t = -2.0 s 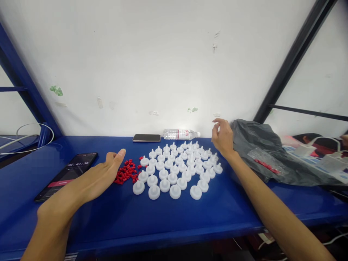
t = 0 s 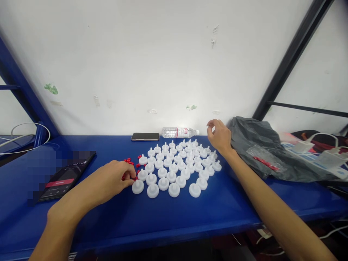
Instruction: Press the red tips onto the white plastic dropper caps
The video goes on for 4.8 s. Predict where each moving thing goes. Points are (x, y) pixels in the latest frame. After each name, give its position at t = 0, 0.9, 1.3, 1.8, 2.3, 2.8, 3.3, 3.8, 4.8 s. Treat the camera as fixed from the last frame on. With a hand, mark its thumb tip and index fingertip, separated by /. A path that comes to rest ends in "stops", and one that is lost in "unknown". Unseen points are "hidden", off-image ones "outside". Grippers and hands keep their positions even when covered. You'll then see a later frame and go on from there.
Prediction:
white plastic dropper cap: (195, 190) (195, 190) (190, 186) (182, 177) (177, 183) (180, 174) (177, 174) (175, 170) (174, 179)
small red tip: hidden (126, 163) (145, 171) (159, 174) (166, 178) (168, 173) (168, 175) (162, 172) hidden
left hand: (132, 179)/(133, 184) (129, 168)/(126, 166) (145, 172)/(146, 174) (160, 175)/(161, 176) (168, 180)/(170, 183) (167, 175)/(169, 179) (169, 180)/(167, 190) (165, 176)/(160, 192) (162, 174)/(155, 205)
right hand: (211, 127)/(208, 126) (202, 185)/(197, 182) (194, 187)/(194, 188) (175, 186)/(172, 173) (168, 198)/(164, 168) (168, 192)/(167, 162) (170, 186)/(162, 166) (173, 182)/(165, 158) (172, 185)/(164, 163)

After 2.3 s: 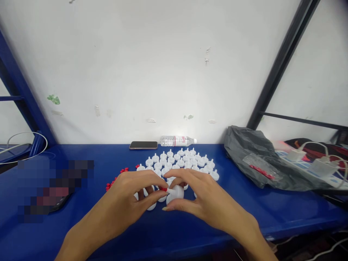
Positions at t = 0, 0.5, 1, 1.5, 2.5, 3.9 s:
white plastic dropper cap: (176, 194) (178, 185) (175, 184) (173, 181) (172, 190) (179, 196)
small red tip: (164, 189) (166, 183) (167, 186) (161, 182) hidden hidden
left hand: (166, 191)/(168, 194) (166, 186)/(168, 190) (167, 191)/(165, 202) (164, 187)/(159, 204) (160, 185)/(153, 218) (169, 198)/(170, 212)
right hand: (166, 210)/(163, 179) (166, 204)/(165, 172) (168, 197)/(161, 177) (171, 193)/(163, 169) (170, 197)/(163, 174) (179, 184)/(182, 208)

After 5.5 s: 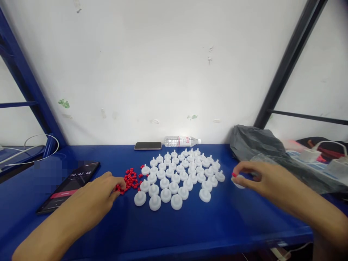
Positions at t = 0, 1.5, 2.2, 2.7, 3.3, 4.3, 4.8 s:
white plastic dropper cap: (239, 181) hidden hidden hidden hidden (234, 191) (234, 191)
white plastic dropper cap: (205, 195) (203, 190) (190, 189) (187, 196) (187, 182) (178, 192) (201, 169)
small red tip: (234, 175) hidden hidden (237, 185) stops
small red tip: hidden hidden (169, 187) (178, 192) (174, 183) (185, 174) (191, 169)
left hand: (118, 189)/(124, 192) (124, 188)/(121, 196) (171, 189)/(172, 193) (175, 192)/(181, 198) (172, 185)/(174, 189) (172, 189)/(169, 215) unknown
right hand: (233, 174)/(236, 175) (207, 187)/(207, 193) (186, 193)/(184, 183) (179, 205)/(179, 186) (180, 194)/(178, 178) (180, 199)/(168, 189) (204, 177)/(190, 167)

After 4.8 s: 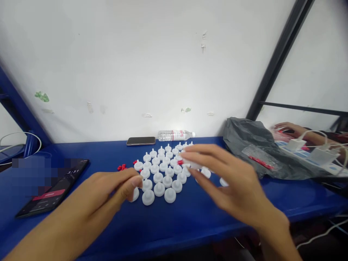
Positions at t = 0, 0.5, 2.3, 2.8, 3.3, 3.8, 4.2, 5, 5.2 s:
white plastic dropper cap: (191, 162) (240, 145) (228, 170) stops
white plastic dropper cap: hidden (212, 169) (209, 159) (188, 177) (183, 186) (180, 181) (180, 179) (181, 172) (217, 150)
small red tip: (180, 162) (232, 143) hidden (231, 164) stops
small red tip: hidden hidden hidden (157, 179) (163, 179) (168, 179) (167, 178) (170, 171) (207, 149)
right hand: (195, 170)/(180, 161) (233, 142)/(234, 141) (211, 158)/(213, 159) (178, 186)/(175, 166) (172, 198)/(167, 174) (177, 192)/(166, 160) (176, 189)/(166, 159) (182, 176)/(172, 162) (209, 151)/(206, 146)

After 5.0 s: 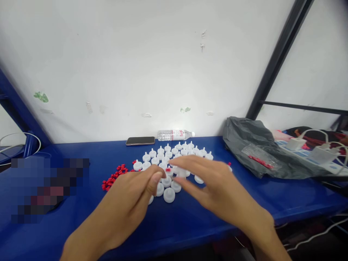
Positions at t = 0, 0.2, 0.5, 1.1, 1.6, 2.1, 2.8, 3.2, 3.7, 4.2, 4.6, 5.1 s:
white plastic dropper cap: (179, 171) (216, 150) (222, 150) (214, 169) stops
white plastic dropper cap: (206, 172) (206, 172) (206, 172) (206, 172) (206, 172) (207, 161) (186, 173) (178, 187) (178, 183) (176, 178) (175, 176) (169, 178)
small red tip: (168, 170) (206, 147) (215, 147) hidden hidden (215, 165) stops
small red tip: hidden hidden hidden hidden hidden (129, 178) (153, 168) (167, 181) (169, 180) hidden hidden hidden
left hand: (160, 174)/(159, 190) (141, 168)/(142, 168) (127, 180)/(131, 183) (128, 182)/(129, 189) (127, 183)/(128, 188) (126, 174)/(124, 182) (154, 168)/(153, 168) (168, 180)/(166, 182) (171, 180)/(170, 182) (167, 182)/(162, 203) (165, 177)/(162, 198) (163, 175)/(155, 199)
right hand: (181, 176)/(171, 161) (208, 150)/(205, 146) (216, 148)/(218, 151) (216, 166)/(215, 166) (211, 168)/(208, 165) (211, 156)/(210, 159) (176, 178)/(176, 155) (164, 202)/(163, 160) (166, 197)/(164, 159) (168, 188)/(167, 176) (164, 190)/(170, 176) (159, 187)/(163, 177)

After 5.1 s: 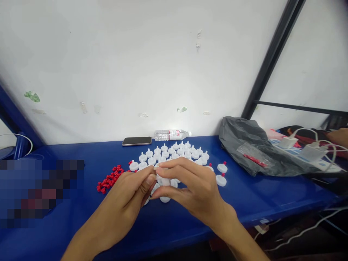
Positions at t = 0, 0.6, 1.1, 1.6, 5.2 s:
white plastic dropper cap: (164, 178) (216, 144) (215, 151) (215, 157) (210, 162)
small red tip: hidden (208, 142) hidden hidden (212, 157)
left hand: (158, 176)/(150, 200) (129, 164)/(120, 191) (116, 156)/(99, 181) (121, 162)/(114, 191) (93, 166)/(78, 136)
right hand: (154, 188)/(158, 178) (210, 143)/(210, 144) (212, 146)/(212, 150) (212, 150)/(209, 152) (226, 155)/(214, 151)

